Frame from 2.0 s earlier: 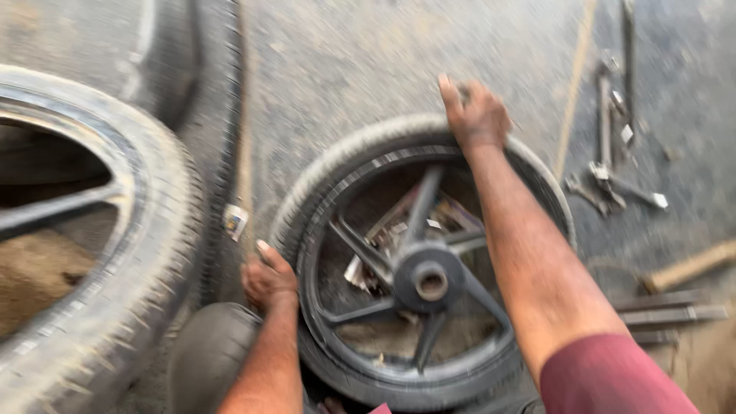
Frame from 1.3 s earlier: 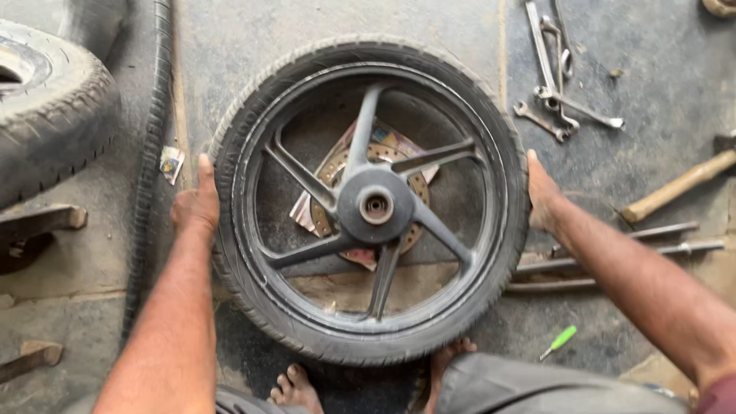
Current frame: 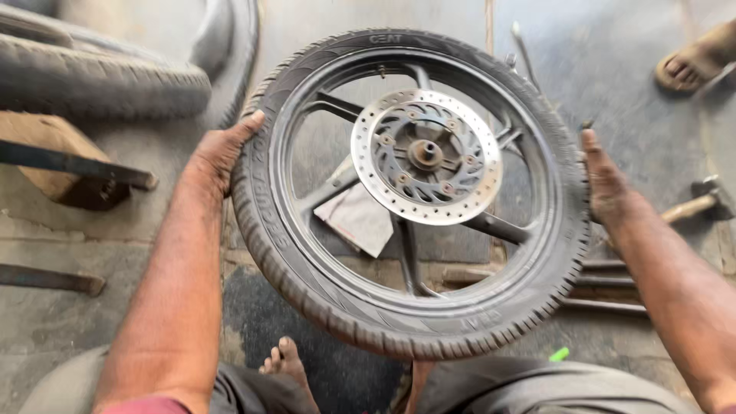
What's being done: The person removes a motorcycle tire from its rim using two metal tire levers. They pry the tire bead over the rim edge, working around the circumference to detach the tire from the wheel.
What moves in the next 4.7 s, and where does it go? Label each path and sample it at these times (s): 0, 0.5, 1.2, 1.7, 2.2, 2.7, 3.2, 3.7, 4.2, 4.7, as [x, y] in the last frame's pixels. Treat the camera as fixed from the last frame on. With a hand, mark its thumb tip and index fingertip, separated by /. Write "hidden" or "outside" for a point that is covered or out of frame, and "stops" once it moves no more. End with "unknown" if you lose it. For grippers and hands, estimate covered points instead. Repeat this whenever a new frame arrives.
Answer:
motorcycle wheel with black tire and brake disc: [414, 190] [390, 182] [398, 123] outside [390, 6] outside outside stops
left hand: [261, 124]/[262, 141] [259, 153]/[255, 162] [269, 161]/[238, 180] [244, 173]/[243, 207] [228, 204]/[233, 232] [221, 183]/[231, 214] [217, 409]/[180, 413] outside outside outside
right hand: [567, 124]/[550, 142] [507, 177]/[510, 180] [511, 175]/[504, 191] [516, 182]/[517, 203] [519, 200]/[517, 219] [504, 182]/[501, 204] [492, 276]/[491, 284] outside outside outside

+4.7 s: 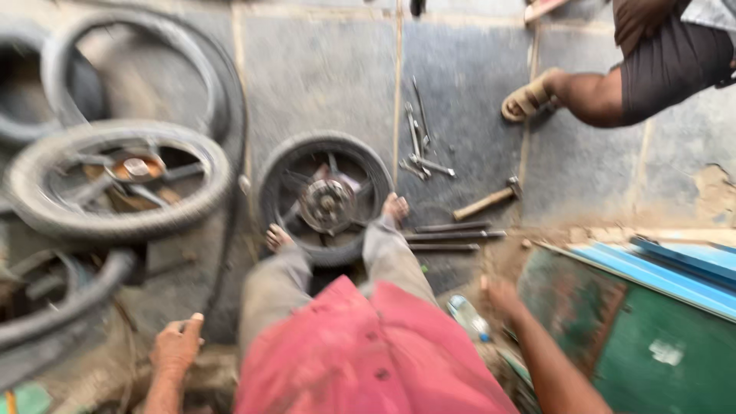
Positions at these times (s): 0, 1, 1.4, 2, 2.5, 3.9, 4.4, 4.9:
left hand: [202, 320]/[195, 330] [178, 335]/[173, 349] [163, 330]/[162, 342] [146, 331]/[150, 349] [121, 364]/[124, 376] [189, 308]/[176, 318] [209, 221]/[197, 224] [183, 253]/[174, 257]
right hand: [475, 296]/[477, 293] [473, 249]/[474, 257] [448, 227]/[448, 232] [483, 271]/[484, 276] [450, 242]/[448, 240] [490, 236]/[489, 240] [483, 307]/[481, 305] [485, 305]/[482, 308]

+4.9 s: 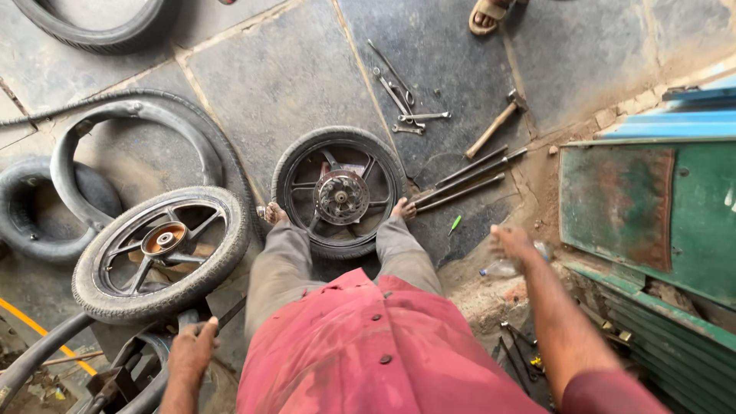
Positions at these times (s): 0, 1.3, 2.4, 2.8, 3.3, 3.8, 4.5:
motorcycle wheel with black tire and brake disc: [340, 193] [340, 193] [340, 193] [340, 193] [288, 181] [284, 182] [265, 156]
left hand: [213, 320]/[209, 328] [212, 341]/[212, 350] [420, 363]/[404, 362] [265, 228]/[253, 235] [251, 244]/[251, 250] [246, 213]/[244, 221] [240, 164]/[236, 172]
right hand: [492, 230]/[492, 234] [456, 208]/[456, 209] [475, 320]/[475, 322] [388, 148]/[386, 138] [373, 146]/[378, 146] [365, 142]/[370, 147] [293, 104]/[306, 109]

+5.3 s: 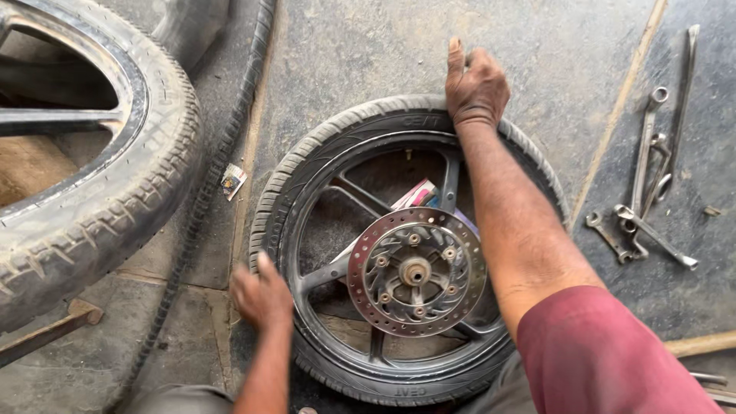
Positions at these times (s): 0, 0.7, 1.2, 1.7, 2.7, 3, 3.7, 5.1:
motorcycle wheel with black tire and brake disc: [408, 255] [395, 221] [406, 233] [402, 230] [397, 237] [395, 224] [411, 290] hidden
left hand: [260, 247]/[242, 254] [238, 232]/[234, 252] [274, 291]/[234, 300] [286, 294]/[242, 305] [283, 297]/[273, 306] [286, 303]/[287, 307] [240, 349]/[257, 304] unknown
right hand: [455, 43]/[466, 69] [538, 300]/[567, 298] [521, 291]/[557, 291] [489, 312]/[533, 309] [489, 292]/[553, 299] [489, 285]/[541, 281] [551, 330]/[558, 307] outside

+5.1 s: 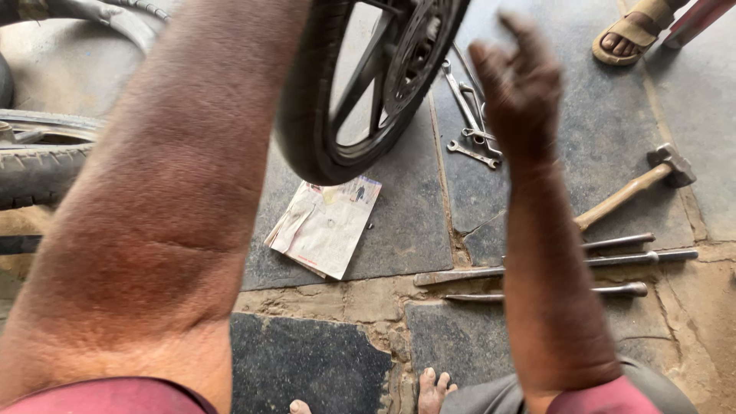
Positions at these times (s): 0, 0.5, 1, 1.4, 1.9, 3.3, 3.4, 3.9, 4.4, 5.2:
motorcycle wheel with black tire and brake disc: hidden [392, 45] [318, 96] [285, 241] [276, 304] [317, 261] [317, 259] [311, 265] [298, 253] [297, 247]
right hand: [476, 55]/[498, 23] [524, 22]/outside [380, 97]/[435, 17] [330, 265]/[327, 224] outside/[317, 364] [385, 354]/[359, 332] [395, 336]/[377, 318] [391, 322]/[385, 312] [396, 312]/[393, 303] [490, 161]/[499, 150]

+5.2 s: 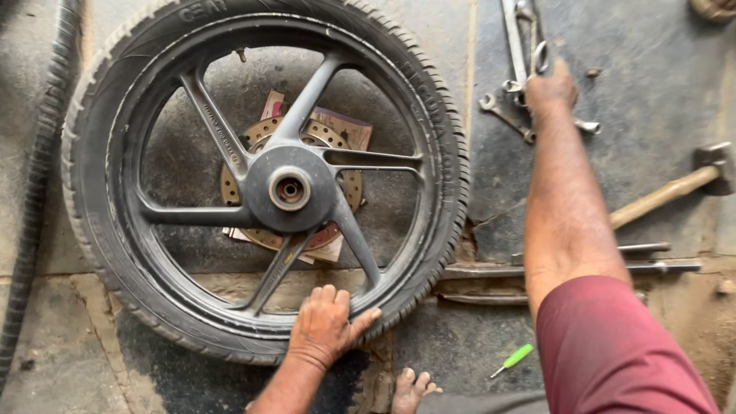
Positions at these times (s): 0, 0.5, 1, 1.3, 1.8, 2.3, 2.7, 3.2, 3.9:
motorcycle wheel with black tire and brake disc: [274, 178] [289, 166] [283, 177] [295, 190] [408, 267] [304, 160] [268, 123] stops
slim steel tire lever: [537, 25] [538, 54] [538, 81] [568, 131] outside outside outside outside hidden
silver offset ring spanner: [558, 109] [551, 117] [532, 185] stops
left hand: [377, 314]/[343, 308] [383, 303]/[350, 298] [391, 322]/[359, 318] [396, 336]/[364, 329] [405, 308]/[377, 301] [503, 377]/[508, 413] [434, 303]/[441, 326] outside/[538, 412] outside
right hand: [536, 81]/[550, 66] [508, 93]/[526, 100] [506, 129]/[525, 126] [514, 166]/[526, 165] [546, 349]/[545, 348] outside outside outside unknown

